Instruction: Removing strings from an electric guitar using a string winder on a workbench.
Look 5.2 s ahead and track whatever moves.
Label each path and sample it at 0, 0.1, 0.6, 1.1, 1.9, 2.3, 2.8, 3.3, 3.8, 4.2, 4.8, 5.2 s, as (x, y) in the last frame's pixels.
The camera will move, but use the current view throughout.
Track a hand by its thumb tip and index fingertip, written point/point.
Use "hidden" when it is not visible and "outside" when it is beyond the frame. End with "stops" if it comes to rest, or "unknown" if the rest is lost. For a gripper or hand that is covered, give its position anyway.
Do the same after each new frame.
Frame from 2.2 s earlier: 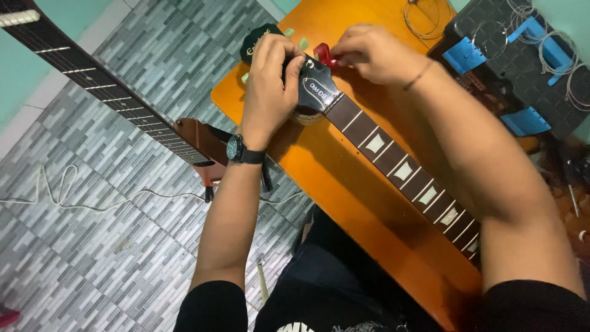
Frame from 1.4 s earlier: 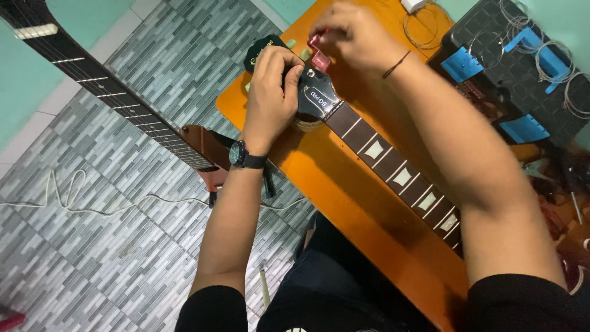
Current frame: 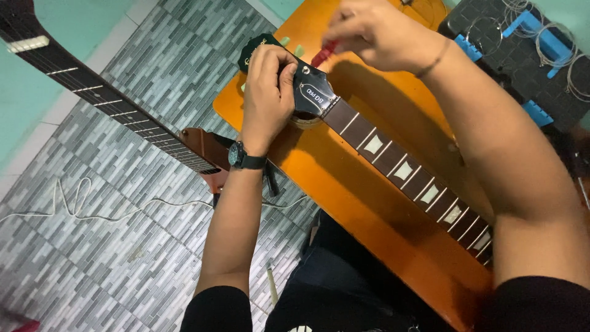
red plastic string winder: (325, 53) (331, 64) (317, 49) (316, 54) (314, 52) (322, 56) (321, 60) (345, 37) (352, 89) (364, 82) (447, 119) (453, 142)
right hand: (342, 40)/(326, 43) (352, 64)/(337, 61) (332, 31)/(318, 32) (324, 51)/(318, 49) (321, 36)/(308, 36) (331, 41)/(324, 51) (336, 57)/(325, 57) (336, 76)/(333, 68) (369, 92)/(359, 100) (372, 102)/(370, 103) (443, 150)/(428, 140) (441, 176)/(444, 164)

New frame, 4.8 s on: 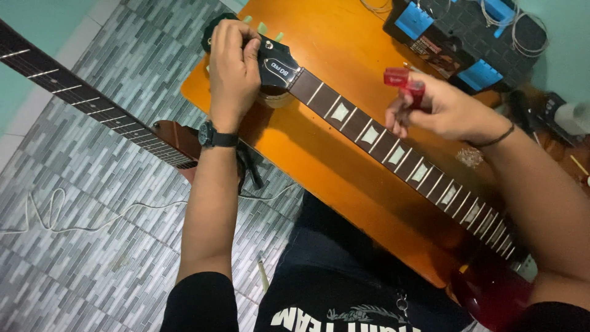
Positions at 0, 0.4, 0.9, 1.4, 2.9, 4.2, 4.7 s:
red plastic string winder: (407, 85) (415, 107) (347, 64) (287, 31) (277, 29) (275, 27) (289, 40)
right hand: (406, 116)/(391, 107) (407, 140)/(407, 129) (357, 54)/(356, 57) (293, 24)/(297, 28) (277, 17)/(270, 18) (279, 10)/(270, 12) (305, 42)/(299, 43)

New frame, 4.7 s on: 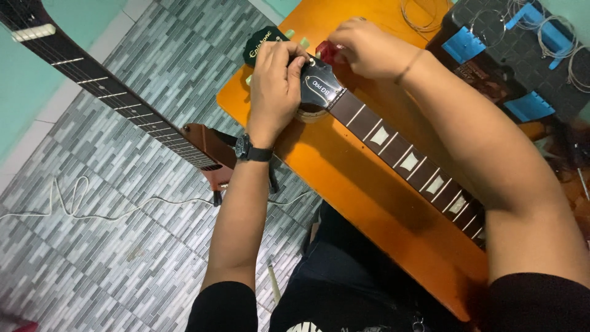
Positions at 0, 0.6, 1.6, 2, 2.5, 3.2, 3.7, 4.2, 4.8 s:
red plastic string winder: (328, 53) (335, 55) (378, 92) (473, 136) (473, 136) (473, 136) (473, 136) (473, 136) (430, 116)
left hand: (298, 57)/(301, 60) (298, 57)/(301, 57) (349, 97)/(345, 99) (477, 220)/(476, 215) outside outside outside (565, 275)/(572, 284) (358, 120)/(349, 108)
right hand: (343, 54)/(337, 55) (347, 62)/(340, 54) (393, 85)/(382, 77) (512, 200)/(497, 183) outside outside outside outside (444, 121)/(443, 98)

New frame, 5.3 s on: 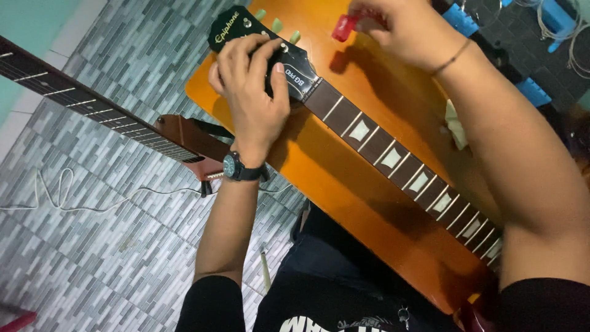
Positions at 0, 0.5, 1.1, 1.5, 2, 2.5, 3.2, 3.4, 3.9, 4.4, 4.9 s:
red plastic string winder: (350, 23) (325, 26) (326, 28) (321, 29) (317, 41) (324, 38) (322, 38) (323, 38) (319, 38) (315, 37) (324, 39)
left hand: (278, 65)/(280, 45) (292, 75)/(293, 51) (293, 76)/(299, 52) (294, 74)/(299, 52) (293, 74)/(298, 53) (292, 74)/(298, 52) (292, 75)/(297, 58) (292, 75)/(298, 54) (381, 146)/(379, 102) (386, 156)/(388, 123) (385, 150)/(374, 136)
right hand: (367, 24)/(354, 16) (330, 22)/(318, 18) (331, 18)/(324, 24) (319, 37)/(315, 30) (329, 49)/(331, 48) (346, 29)/(332, 32) (347, 24)/(328, 26) (350, 26)/(333, 29) (351, 32)/(334, 40) (326, 18)/(308, 22) (346, 23)/(331, 33)

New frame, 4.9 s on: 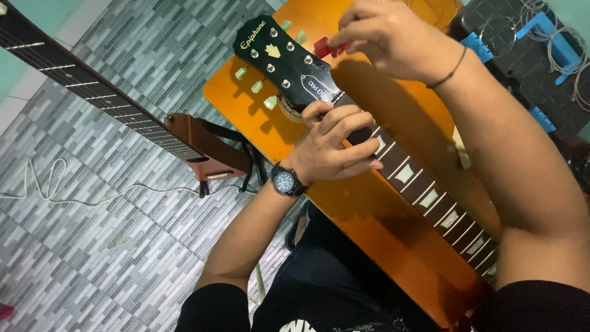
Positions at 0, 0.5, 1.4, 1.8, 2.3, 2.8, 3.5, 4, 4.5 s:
red plastic string winder: (330, 48) (325, 47) (324, 47) (318, 39) (329, 49) (323, 44) (329, 55) (321, 42) (326, 52)
left hand: (383, 160)/(374, 146) (382, 162)/(380, 139) (380, 161)/(370, 145) (380, 165)/(388, 136) (382, 164)/(387, 134) (382, 162)/(373, 142) (382, 159)/(374, 143) (384, 163)/(382, 136) (383, 163)/(381, 137)
right hand: (352, 34)/(338, 42) (343, 42)/(331, 44) (338, 41)/(332, 45) (319, 21)/(315, 23) (357, 32)/(349, 50) (327, 30)/(323, 34) (353, 51)/(345, 59) (333, 17)/(335, 29) (352, 48)/(340, 56)

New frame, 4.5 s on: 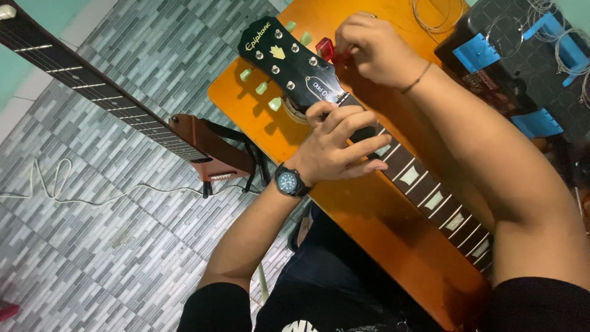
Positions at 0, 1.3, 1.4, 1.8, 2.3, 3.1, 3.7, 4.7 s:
red plastic string winder: (331, 53) (339, 59) (342, 57) (372, 69) (383, 74) (377, 80) stops
left hand: (389, 164)/(387, 138) (389, 163)/(386, 139) (390, 162)/(392, 134) (390, 165)/(388, 141) (388, 165)/(379, 141) (460, 286)/(471, 257) (495, 327)/(519, 294) (447, 260)/(456, 219)
right hand: (357, 49)/(345, 56) (348, 73)/(358, 64) (353, 66)/(361, 60) (380, 62)/(378, 52) (405, 92)/(402, 72) (526, 330)/(541, 314) outside/(551, 331) outside

